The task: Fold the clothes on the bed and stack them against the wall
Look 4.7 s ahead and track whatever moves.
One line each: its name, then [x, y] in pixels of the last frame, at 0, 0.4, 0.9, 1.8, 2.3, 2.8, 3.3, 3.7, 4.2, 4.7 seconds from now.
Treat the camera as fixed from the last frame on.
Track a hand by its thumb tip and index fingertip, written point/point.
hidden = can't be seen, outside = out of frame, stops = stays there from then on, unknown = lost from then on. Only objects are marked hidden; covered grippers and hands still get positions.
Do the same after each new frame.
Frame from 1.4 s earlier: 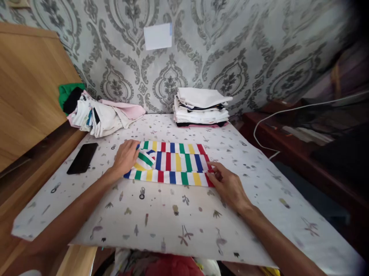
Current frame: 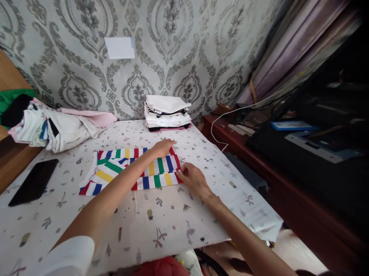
multicolor striped shirt: [138, 170] [138, 170] [125, 169] [121, 170] [122, 170] [122, 170] [111, 174] [99, 161] [97, 165] [93, 159]
left hand: [168, 148]/[176, 144] [160, 143]/[166, 145] [128, 148]/[135, 149] [151, 162]/[153, 148] [148, 162]/[151, 151] [125, 150]/[127, 149] [118, 138]/[123, 150] [104, 156]/[99, 155] [99, 162]/[101, 156] unknown
right hand: [179, 171]/[182, 174] [175, 169]/[175, 167] [136, 178]/[133, 177] [150, 178]/[149, 177] [151, 177]/[153, 171] [145, 172]/[147, 168] [117, 169]/[123, 154] [87, 177]/[90, 165] [90, 189]/[91, 175] [89, 192]/[87, 181]

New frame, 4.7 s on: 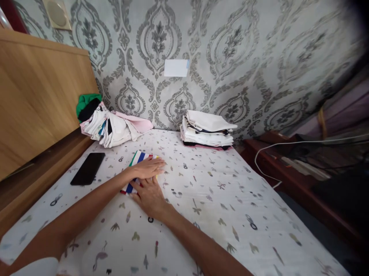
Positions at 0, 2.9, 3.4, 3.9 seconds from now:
multicolor striped shirt: [139, 163] [213, 118] [209, 120] [209, 120]
pink printed T-shirt: [138, 123] [141, 122] [153, 109] [193, 164]
right hand: [129, 193]/[128, 181] [195, 120]/[194, 115] [179, 120]/[182, 105] [226, 150]/[222, 151]

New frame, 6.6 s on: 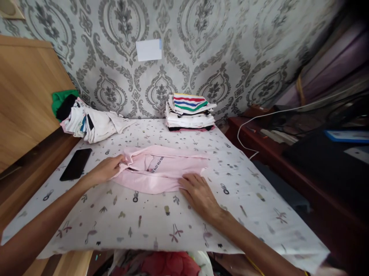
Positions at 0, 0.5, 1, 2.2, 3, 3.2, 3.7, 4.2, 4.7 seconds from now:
pink printed T-shirt: [160, 168] [150, 163] [164, 132] [171, 153] [170, 173] [170, 174] [171, 169] stops
right hand: [183, 186]/[178, 181] [211, 166]/[209, 171] [226, 126]/[232, 130] [230, 175]/[225, 174] [260, 215]/[257, 219] [227, 166]/[227, 170] [201, 133]/[201, 134] [208, 129]/[208, 129] [198, 135]/[194, 132]

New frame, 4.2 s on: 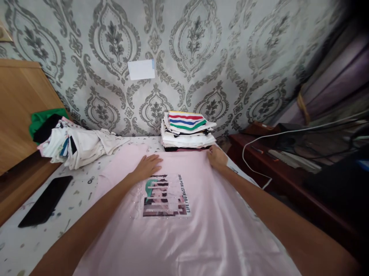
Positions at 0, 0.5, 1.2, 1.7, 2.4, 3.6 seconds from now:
pink printed T-shirt: [166, 202] [165, 203] [162, 202] [159, 203] [162, 206] [160, 219]
left hand: [160, 167]/[162, 161] [130, 149]/[131, 145] [111, 168]/[111, 163] [116, 170]/[118, 163] [162, 255]/[171, 232] outside
right hand: [208, 151]/[208, 150] [196, 157]/[193, 153] [222, 175]/[219, 171] [243, 201]/[242, 195] outside outside

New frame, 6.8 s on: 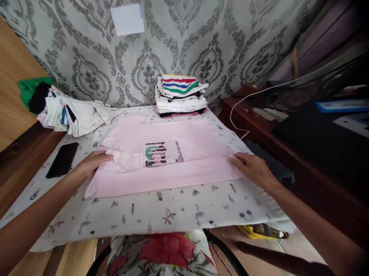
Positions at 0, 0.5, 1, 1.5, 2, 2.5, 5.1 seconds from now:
right hand: [227, 157]/[232, 164] [229, 153]/[227, 153] [226, 154]/[224, 147] [196, 163]/[191, 151] [205, 160]/[201, 149] [209, 160]/[206, 150] unknown

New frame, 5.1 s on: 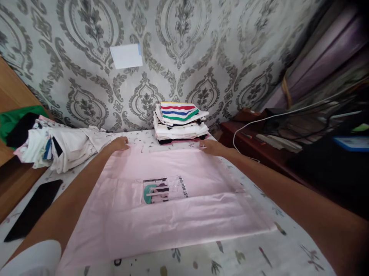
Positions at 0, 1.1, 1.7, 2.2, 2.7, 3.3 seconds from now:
pink printed T-shirt: hidden [161, 210] [167, 204] [161, 206] [162, 206] [157, 205]

